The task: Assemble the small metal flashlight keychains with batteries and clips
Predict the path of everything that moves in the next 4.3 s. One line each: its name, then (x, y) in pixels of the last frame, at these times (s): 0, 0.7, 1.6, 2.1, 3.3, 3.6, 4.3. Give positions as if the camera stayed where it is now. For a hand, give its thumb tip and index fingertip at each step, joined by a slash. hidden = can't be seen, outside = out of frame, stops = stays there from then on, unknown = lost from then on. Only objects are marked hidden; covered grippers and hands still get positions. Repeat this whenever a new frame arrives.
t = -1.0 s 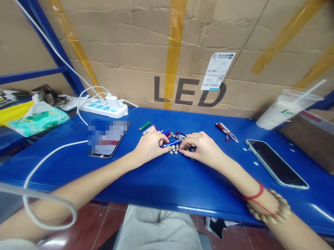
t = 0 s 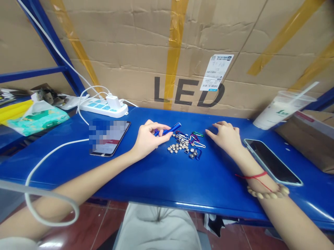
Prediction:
blue metal flashlight body: (173, 129) (173, 135) (175, 140) (174, 140) (169, 137) (169, 138) (171, 141)
silver button battery: hidden (178, 141) (179, 135) (180, 134) hidden hidden hidden
silver button battery: hidden hidden hidden hidden (177, 146) (182, 133) (180, 135)
left hand: (172, 133)/(171, 131) (174, 138)/(172, 136) (173, 146)/(176, 141) (173, 142)/(177, 137) (172, 138)/(174, 134) (172, 138)/(175, 135) (174, 142)/(179, 137)
right hand: (207, 129)/(211, 126) (180, 144)/(178, 144) (184, 140)/(179, 139) (186, 139)/(180, 139) (179, 148)/(176, 145) (184, 135)/(182, 132) (184, 139)/(180, 138)

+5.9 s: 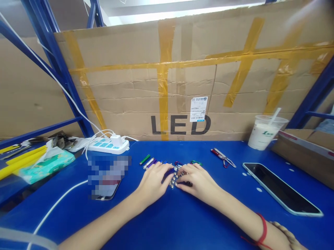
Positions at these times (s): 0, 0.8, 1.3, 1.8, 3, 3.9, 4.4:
blue metal flashlight body: (168, 174) (168, 173) (168, 167) (171, 172) (165, 164) (170, 174) (171, 180)
silver button battery: hidden (175, 182) (178, 168) (176, 170) hidden hidden hidden
left hand: (172, 173)/(174, 170) (171, 173)/(173, 170) (168, 168)/(172, 167) (172, 174)/(176, 172) (169, 164)/(171, 166) (174, 174)/(178, 170) (177, 180)/(180, 182)
right hand: (177, 185)/(177, 185) (179, 184)/(177, 185) (182, 170)/(180, 171) (182, 173)/(176, 173) (184, 174)/(180, 174) (185, 166)/(182, 167) (179, 174)/(180, 177)

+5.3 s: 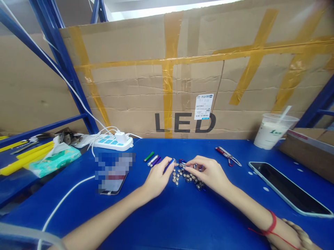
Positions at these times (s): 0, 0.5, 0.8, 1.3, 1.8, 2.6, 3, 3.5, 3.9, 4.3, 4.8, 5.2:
blue metal flashlight body: (169, 165) (169, 167) (171, 167) (176, 172) (178, 173) (180, 177) (178, 178) (178, 176) (180, 179) (177, 171) (175, 171) (178, 178)
left hand: (175, 163)/(176, 168) (177, 164)/(177, 170) (178, 164)/(178, 171) (183, 170)/(183, 179) (183, 173)/(185, 178) (182, 178)/(185, 186) (181, 178)/(184, 180) (182, 176)/(186, 175) (182, 180)/(184, 182) (180, 172)/(183, 166) (180, 170)/(185, 169) (183, 178)/(182, 181)
right hand: (185, 168)/(185, 167) (185, 180)/(184, 178) (186, 173)/(184, 173) (184, 175)/(186, 173) (187, 164)/(187, 165) (185, 174)/(187, 176) (182, 177)/(189, 180) (185, 172)/(188, 177) (181, 178)/(191, 182) (183, 168)/(186, 176) (188, 172)/(182, 170) (190, 176)/(186, 178)

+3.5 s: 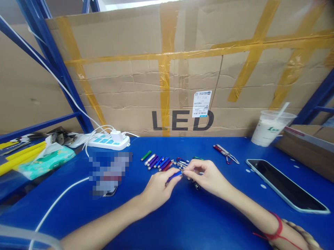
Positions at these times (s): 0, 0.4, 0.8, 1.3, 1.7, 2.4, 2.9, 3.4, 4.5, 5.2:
blue metal flashlight body: (175, 176) (178, 179) (174, 171) (172, 171) (175, 177) (175, 171) (168, 165) (165, 163) (174, 174) (176, 181)
silver flashlight end cap: hidden hidden hidden hidden hidden hidden hidden (184, 166) (186, 166) (185, 178)
left hand: (179, 175)/(183, 174) (179, 180)/(181, 181) (177, 172)/(181, 165) (177, 170)/(182, 168) (180, 178)/(179, 181) (179, 172)/(182, 168) (168, 156)/(169, 155) (172, 160)/(174, 161) (181, 174)/(184, 174) (182, 180)/(188, 187)
right hand: (182, 171)/(185, 177) (178, 178)/(189, 181) (180, 168)/(184, 176) (185, 172)/(179, 169) (188, 176)/(183, 178) (185, 167)/(185, 169) (186, 169)/(183, 168) (187, 168)/(183, 168) (185, 167)/(185, 162) (182, 179)/(186, 181)

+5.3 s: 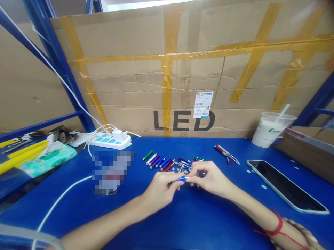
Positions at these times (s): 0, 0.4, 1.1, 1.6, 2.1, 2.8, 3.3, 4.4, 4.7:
blue metal flashlight body: (179, 180) (182, 181) (177, 175) (182, 176) (176, 169) (171, 164) (166, 162) stops
silver flashlight end cap: (187, 178) (187, 179) (185, 174) (186, 175) (184, 166) (174, 159) (168, 157) stops
left hand: (183, 179)/(192, 183) (183, 182)/(193, 179) (182, 175)/(185, 180) (180, 178)/(185, 177) (179, 170)/(183, 166) (178, 162)/(177, 165) (172, 158)/(172, 168) stops
right hand: (183, 179)/(190, 183) (183, 185)/(191, 187) (183, 173)/(187, 178) (181, 179)/(189, 183) (184, 162)/(188, 177) (188, 166)/(184, 165) (185, 166)/(186, 168) (188, 168)/(183, 169) (186, 163)/(184, 164)

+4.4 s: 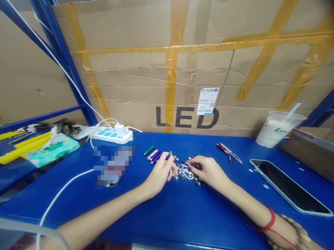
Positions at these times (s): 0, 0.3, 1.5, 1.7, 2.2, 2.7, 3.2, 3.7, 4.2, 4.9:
blue metal flashlight body: (168, 158) (168, 157) (168, 164) (169, 166) (171, 170) (170, 166) (178, 172) (173, 167) (182, 159) (212, 146)
silver flashlight end cap: (171, 153) (170, 153) (169, 157) (170, 160) (174, 164) (172, 160) (182, 169) (179, 162) (188, 151) hidden
blue carabiner clip: (186, 163) (184, 159) (182, 167) (181, 169) (183, 170) (184, 167) (185, 164) (184, 161) (194, 149) (219, 145)
left hand: (176, 155)/(174, 162) (174, 154)/(174, 164) (180, 162)/(174, 165) (180, 164)/(175, 166) (181, 168)/(176, 172) (181, 165)/(174, 170) (185, 172)/(187, 177) (181, 165)/(182, 169) (183, 166)/(179, 167) (178, 164)/(178, 163)
right hand: (189, 165)/(184, 165) (187, 160)/(185, 161) (184, 171)/(179, 162) (185, 172)/(177, 169) (184, 177)/(181, 176) (186, 171)/(184, 173) (189, 167)/(182, 163) (188, 167)/(182, 161) (199, 150)/(194, 152) (212, 140)/(215, 147)

